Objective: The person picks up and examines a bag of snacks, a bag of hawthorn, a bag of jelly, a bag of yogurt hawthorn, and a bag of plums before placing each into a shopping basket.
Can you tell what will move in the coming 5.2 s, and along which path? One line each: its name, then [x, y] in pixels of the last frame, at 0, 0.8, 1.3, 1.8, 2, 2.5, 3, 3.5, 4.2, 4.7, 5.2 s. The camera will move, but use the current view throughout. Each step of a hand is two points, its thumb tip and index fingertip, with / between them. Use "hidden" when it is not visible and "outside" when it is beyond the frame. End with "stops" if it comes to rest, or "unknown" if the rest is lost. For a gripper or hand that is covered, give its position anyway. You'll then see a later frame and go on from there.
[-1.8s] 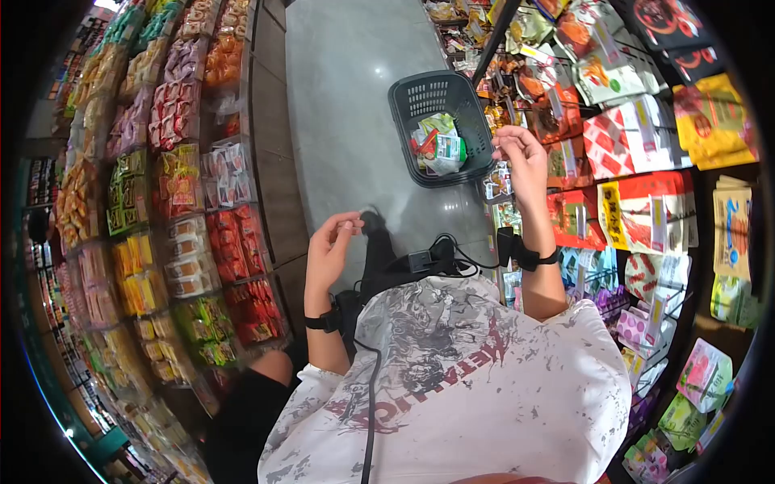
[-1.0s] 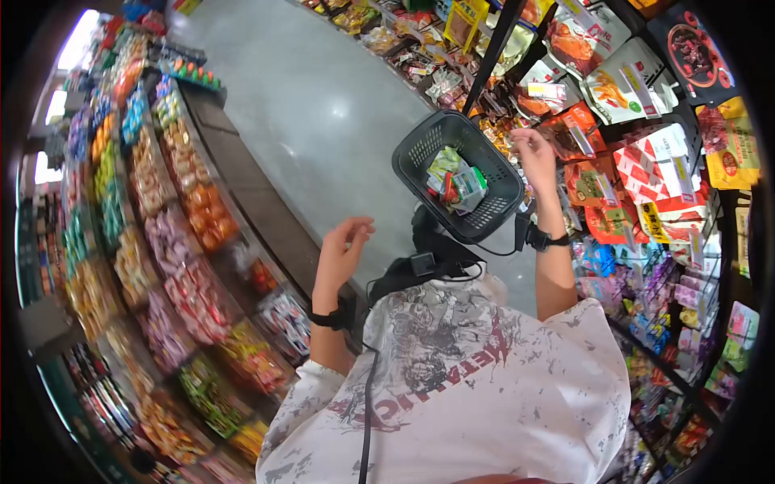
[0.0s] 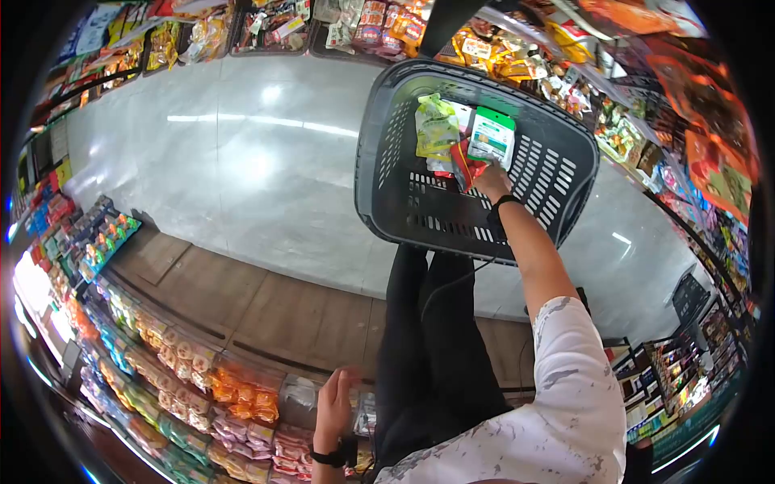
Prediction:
green and white sunflower seed bag: [490, 138] hidden outside [671, 458] hidden hidden hidden [718, 393] [725, 371] [730, 359] hidden

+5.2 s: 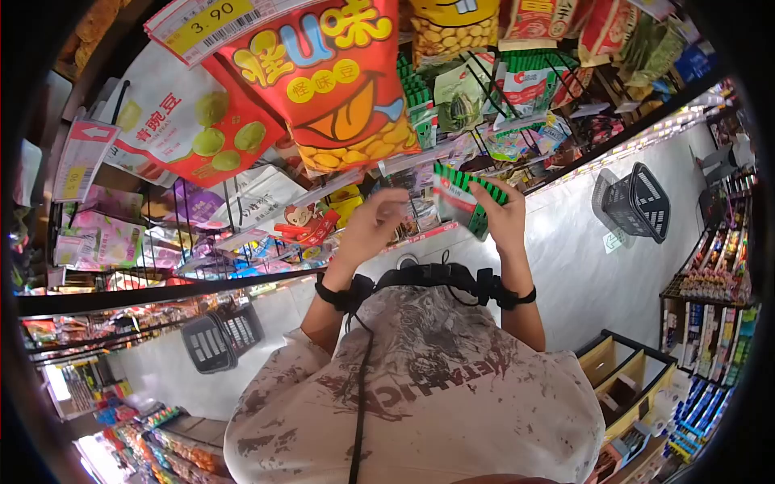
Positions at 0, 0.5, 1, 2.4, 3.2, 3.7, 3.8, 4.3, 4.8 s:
green and white sunflower seed bag: [466, 201] [427, 152] [418, 151] hidden hidden hidden hidden hidden hidden
left hand: [401, 213]/[405, 197] [383, 188]/[384, 183] [395, 208]/[395, 196] [272, 381]/[272, 374] [213, 422]/[212, 417] [196, 429]/[196, 424] [192, 430]/[191, 426] [178, 443]/[179, 438] [165, 431]/[169, 428]
right hand: [473, 185]/[476, 183] [431, 155]/[425, 143] [418, 154]/[416, 141] [334, 246]/[349, 256] [165, 358]/[172, 349] [152, 381]/[154, 374] [148, 388]/[152, 384] [139, 416]/[142, 414] [132, 379]/[134, 380]

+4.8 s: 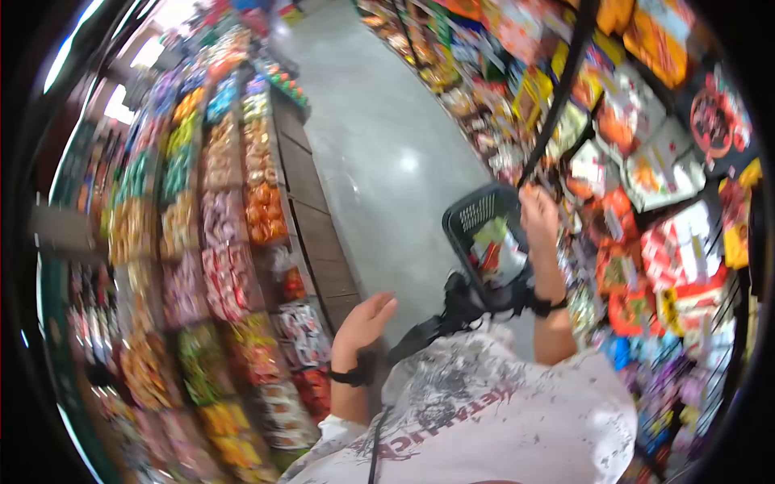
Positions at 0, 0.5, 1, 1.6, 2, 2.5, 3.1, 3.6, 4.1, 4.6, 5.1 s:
white and red hawthorn bag: [499, 259] [499, 259] [504, 256] [505, 188] [513, 132] [571, 298] [547, 442] outside [633, 468] outside outside
left hand: [393, 302]/[393, 291] [425, 243]/[424, 245] [423, 235]/[422, 238] [428, 179]/[429, 186] [460, 142]/[479, 172] [518, 281]/[539, 268] [533, 431]/[556, 413] [569, 483]/outside [635, 465]/[617, 474] [631, 479]/[648, 463] outside
right hand: [522, 192]/[527, 207] [495, 236]/[496, 243] [480, 251]/[489, 260] [494, 201]/[496, 201] [485, 197]/[495, 177] [544, 382]/[561, 363] [511, 465]/[537, 466] outside outside outside outside

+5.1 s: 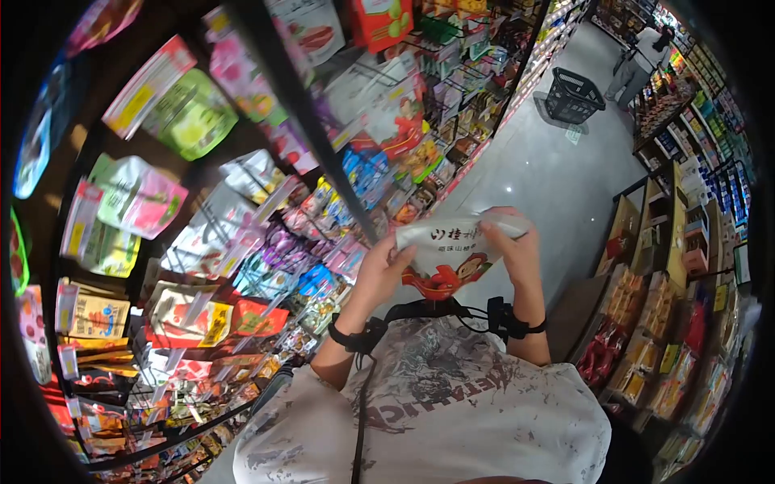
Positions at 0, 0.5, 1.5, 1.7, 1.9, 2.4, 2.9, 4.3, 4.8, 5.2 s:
white and red hawthorn bag: [451, 252] [496, 118] [429, 60] [424, 63] [422, 60] [410, 61] [411, 67] [408, 183] hidden hidden
left hand: [412, 250]/[411, 242] [458, 162]/[451, 159] [397, 115]/[393, 118] [389, 117]/[383, 116] [382, 110]/[377, 109] [373, 94]/[367, 100] [394, 144]/[371, 143] [457, 419]/[439, 410] [355, 477]/[346, 473] outside
right hand: [482, 226]/[483, 219] [509, 135]/[511, 135] [418, 96]/[413, 96] [408, 92]/[401, 92] [404, 86]/[396, 85] [387, 75]/[384, 79] [389, 78]/[386, 80] [346, 347]/[350, 347] [229, 401]/[233, 401] [237, 478]/[240, 476]

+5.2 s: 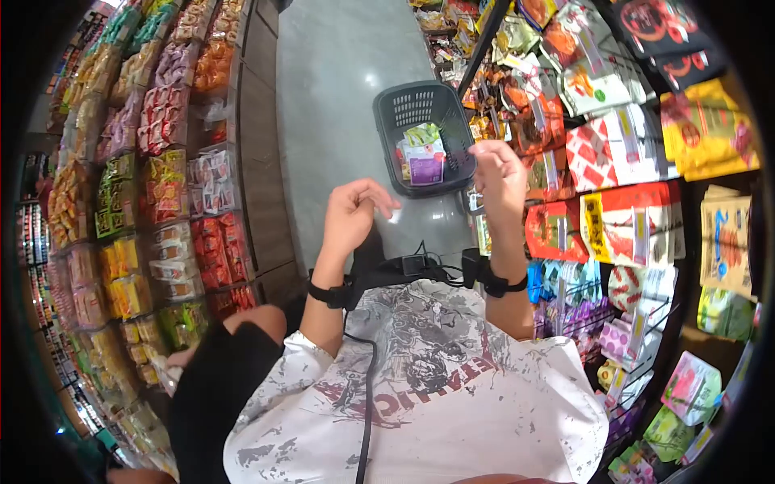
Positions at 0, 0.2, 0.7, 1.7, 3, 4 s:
green plum jelly pouch: [421, 136] [421, 136] [421, 136] hidden [385, 43] [353, 27]
left hand: [370, 205]/[386, 202] [335, 125]/[352, 116] [311, 47]/[323, 47] [323, 79]/[326, 85] outside outside
right hand: [480, 146]/[474, 147] [393, 61]/[390, 68] [406, 29]/[404, 32] [415, 141]/[414, 155] outside outside

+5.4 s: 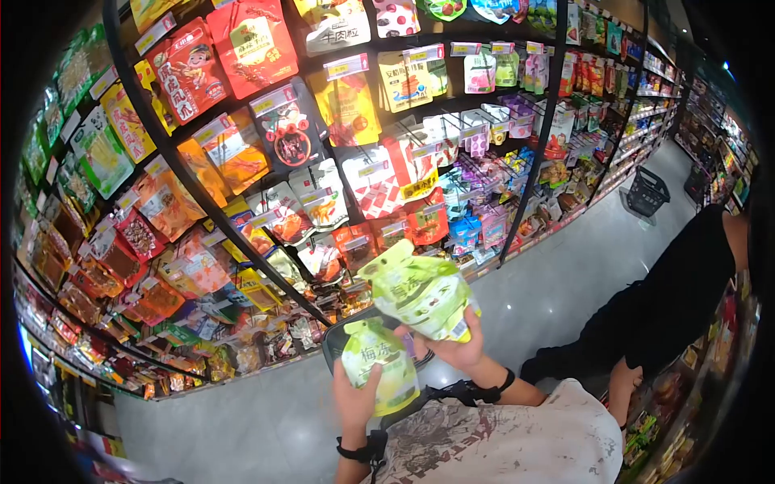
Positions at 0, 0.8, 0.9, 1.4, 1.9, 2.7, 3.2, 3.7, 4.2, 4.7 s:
green plum jelly pouch: [423, 292] [512, 251] [516, 242] [508, 175] [527, 121] [522, 72] [517, 74] [523, 76] stops
green plum jelly pouch: [380, 365] [509, 304] [513, 292] [502, 213] [512, 166] [530, 140] [522, 145] [515, 152] stops
left hand: [376, 368]/[355, 353] [495, 272]/[504, 276] [512, 262]/[512, 262] [503, 192]/[500, 196] [509, 169]/[511, 157] [531, 138]/[530, 136] [520, 143]/[521, 141] [513, 151]/[515, 149] stops
right hand: [473, 301]/[416, 290] [526, 289]/[540, 242] [531, 279]/[545, 232] [520, 180]/[517, 177] [535, 126]/[535, 122] [531, 76]/[528, 73] [528, 77]/[525, 75] [533, 78]/[531, 77] stops

